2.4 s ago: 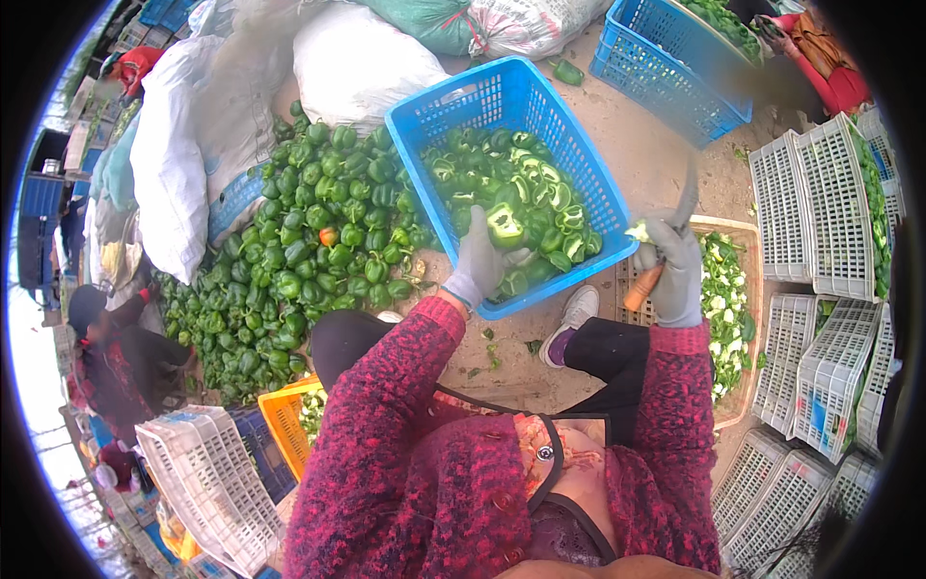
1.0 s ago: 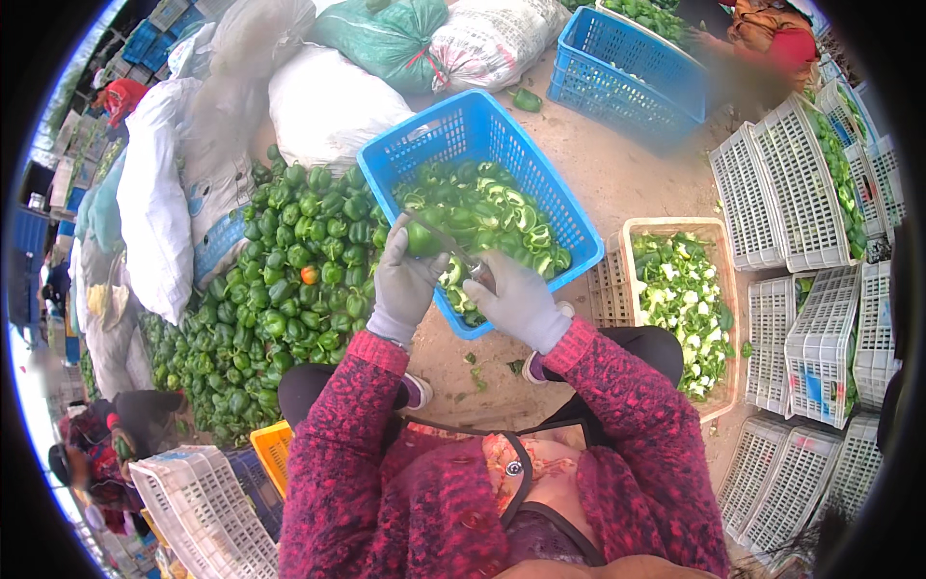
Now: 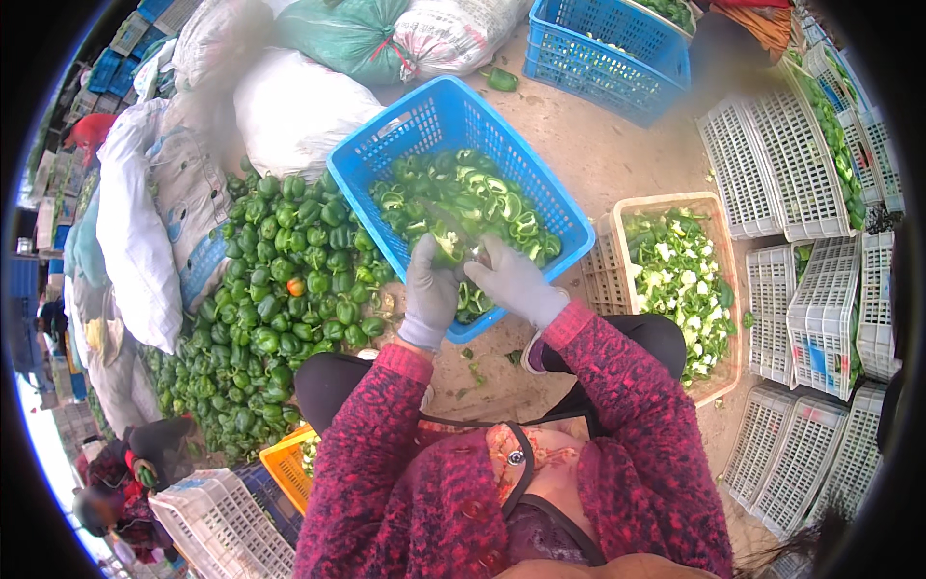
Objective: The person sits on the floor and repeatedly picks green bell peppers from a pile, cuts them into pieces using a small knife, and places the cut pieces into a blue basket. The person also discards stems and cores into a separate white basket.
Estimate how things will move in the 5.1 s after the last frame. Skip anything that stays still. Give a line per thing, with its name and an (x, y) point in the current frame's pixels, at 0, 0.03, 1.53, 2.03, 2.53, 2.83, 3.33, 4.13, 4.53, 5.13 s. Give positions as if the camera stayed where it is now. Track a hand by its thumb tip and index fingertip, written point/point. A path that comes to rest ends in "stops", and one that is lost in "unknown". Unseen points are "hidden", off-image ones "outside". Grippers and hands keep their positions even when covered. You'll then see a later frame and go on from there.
curved knife with wooden handle: (473, 249) (475, 244) (507, 235) (514, 240) (643, 212) (745, 314) (621, 269) (438, 296) (450, 283) (461, 263)
green bell pepper: (450, 243) (450, 244) (472, 261) (465, 253) (476, 240) hidden hidden hidden hidden hidden
green bell pepper: hidden hidden hidden hidden hidden hidden hidden (395, 280) (416, 268) (436, 270)
left hand: (426, 240)/(450, 228) (425, 241)/(451, 228) (448, 252)/(461, 244) (463, 254)/(460, 237) (481, 240)/(477, 224) (375, 257)/(361, 254) (351, 328)/(356, 337) (379, 300)/(389, 269) (384, 261)/(413, 251) (440, 264)/(438, 251)
right hand: (471, 266)/(481, 257) (473, 264)/(483, 257) (494, 237)/(485, 239) (490, 258)/(493, 233) (622, 212)/(609, 210) (748, 298)/(751, 292) (598, 288)/(593, 277) (435, 318)/(446, 293) (451, 295)/(458, 278) (456, 289)/(466, 289)

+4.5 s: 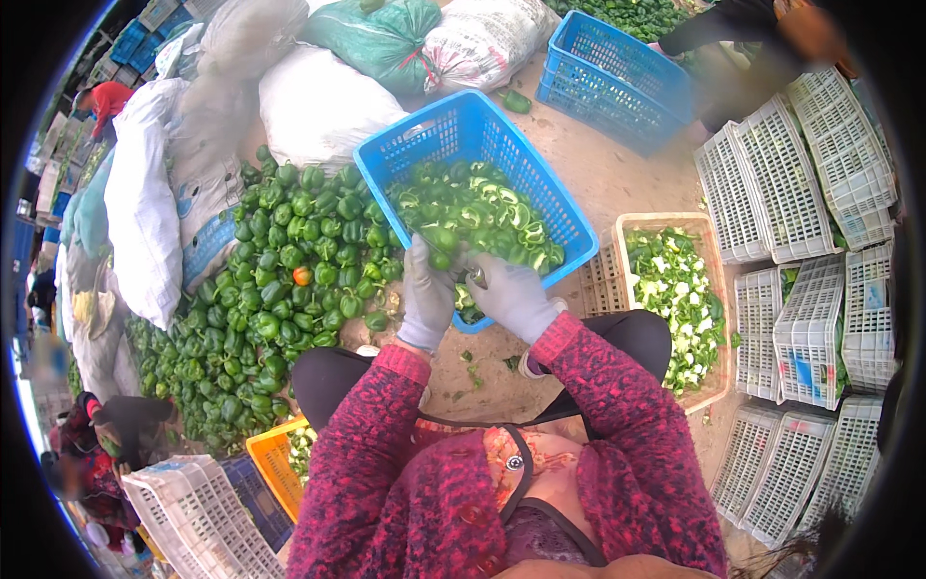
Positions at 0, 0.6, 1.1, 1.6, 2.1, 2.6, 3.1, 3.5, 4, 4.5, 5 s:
curved knife with wooden handle: (469, 271) (478, 256) (506, 251) (498, 261) (500, 247) (540, 231) (748, 336) (729, 288) (645, 238) (577, 236) (511, 242)
green bell pepper: (443, 250) (455, 260) (472, 268) (478, 267) (476, 275) (451, 256) hidden hidden hidden hidden hidden
left hand: (414, 240)/(441, 235) (460, 253)/(456, 244) (467, 278)/(463, 239) (478, 279)/(460, 230) (477, 258)/(474, 259) (427, 239)/(448, 243) (490, 290)/(505, 257) (470, 225)/(476, 210) (288, 153)/(291, 147) (332, 255)/(316, 252) (351, 248)/(353, 239)
right hand: (470, 282)/(476, 268) (472, 280)/(480, 282) (498, 259)/(502, 240) (481, 277)/(492, 261) (481, 264)/(482, 270) (520, 226)/(512, 233) (739, 329)/(732, 334) (721, 289)/(717, 280) (646, 243)/(633, 244) (578, 237)/(562, 250) (494, 255)/(492, 251)

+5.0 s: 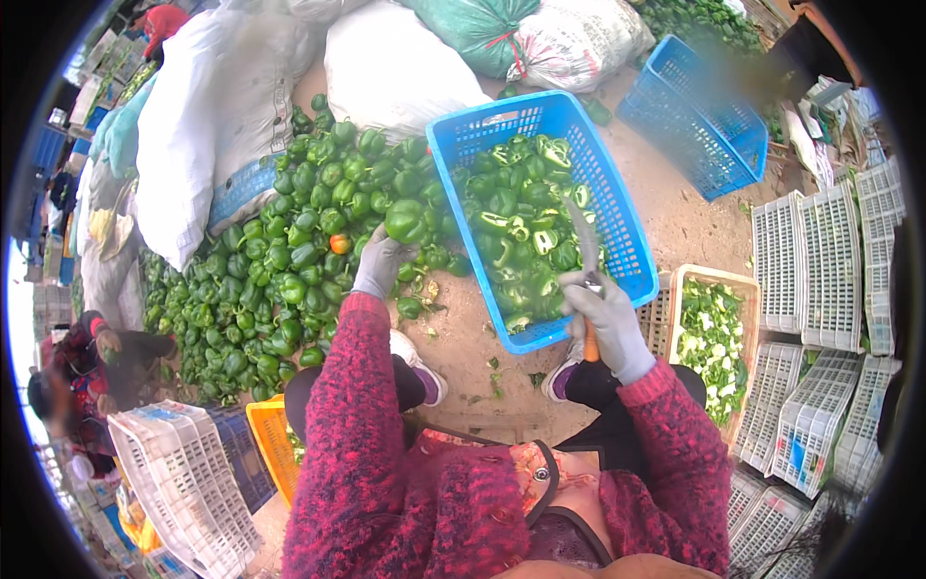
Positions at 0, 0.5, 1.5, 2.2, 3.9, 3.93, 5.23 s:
curved knife with wooden handle: (590, 278) (581, 336) (581, 310) (583, 290) (603, 272) (604, 271) (578, 282)
large green bell pepper: (408, 221) (544, 304) (556, 286) (547, 288) (562, 308) (562, 307) (546, 295)
left hand: (404, 231)/(407, 220) (541, 310)/(554, 298) (548, 287)/(557, 275) (548, 290)/(552, 264) (572, 293)/(577, 301) (571, 289)/(576, 298) (527, 265)/(544, 268)
right hand: (571, 288)/(566, 280) (571, 348)/(579, 324) (574, 317)/(577, 295) (571, 308)/(565, 302) (578, 285)/(586, 270) (582, 281)/(585, 270) (560, 285)/(566, 276)

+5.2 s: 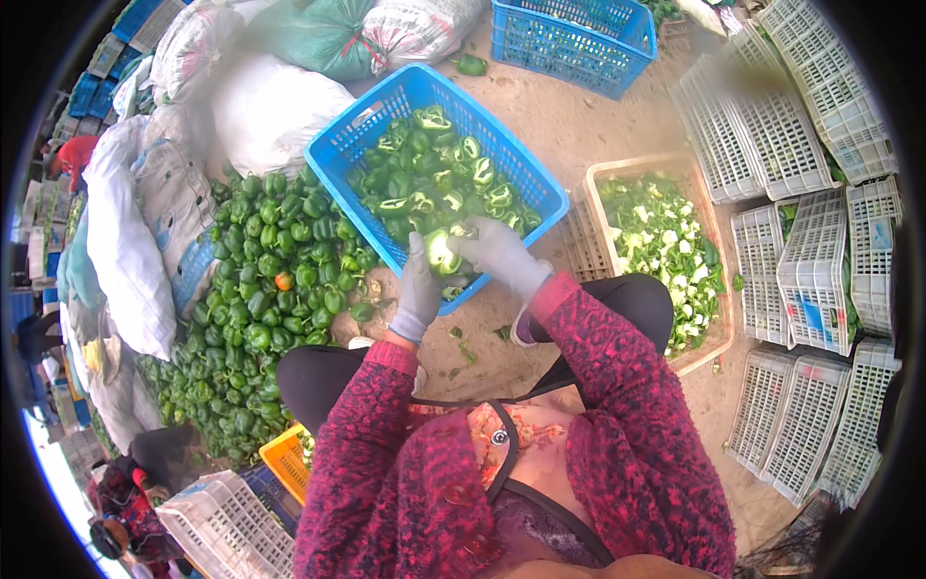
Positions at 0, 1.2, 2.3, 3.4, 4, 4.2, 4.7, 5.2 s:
curved knife with wooden handle: (470, 227) (534, 183) (532, 214) (449, 253) (464, 234) (485, 210) (472, 225) (480, 216)
large green bell pepper: (444, 252) (427, 243) hidden hidden hidden hidden hidden hidden
green bell pepper: hidden hidden (270, 270) (418, 245) (436, 242) (441, 243) (447, 232) (456, 233)
left hand: (408, 232)/(438, 229) (400, 224)/(430, 219) (283, 264)/(264, 279) (383, 231)/(421, 227) (410, 226)/(444, 228) (418, 225)/(455, 233) (455, 228)/(443, 223) (433, 217)/(457, 228)
right hand: (448, 237)/(462, 226) (514, 200)/(525, 197) (515, 231)/(516, 234) (456, 265)/(460, 257) (468, 246)/(474, 244) (469, 232)/(474, 226) (454, 236)/(466, 231) (468, 222)/(465, 236)

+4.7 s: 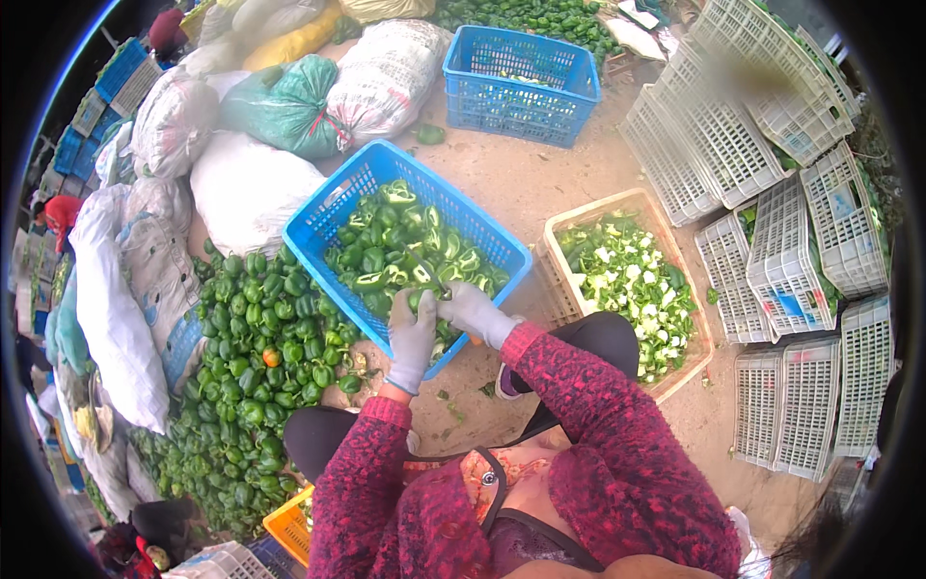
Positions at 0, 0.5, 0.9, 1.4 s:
curved knife with wooden handle: (444, 292) (450, 284) (641, 232) (586, 269)
green bell pepper: (421, 301) (429, 302) (404, 281) hidden
left hand: (428, 297)/(416, 293) (407, 289)/(430, 297) (369, 280)/(391, 277) (286, 327)/(288, 337)
right hand: (428, 304)/(439, 298) (439, 291)/(438, 304) (623, 244)/(622, 247) (576, 278)/(566, 274)

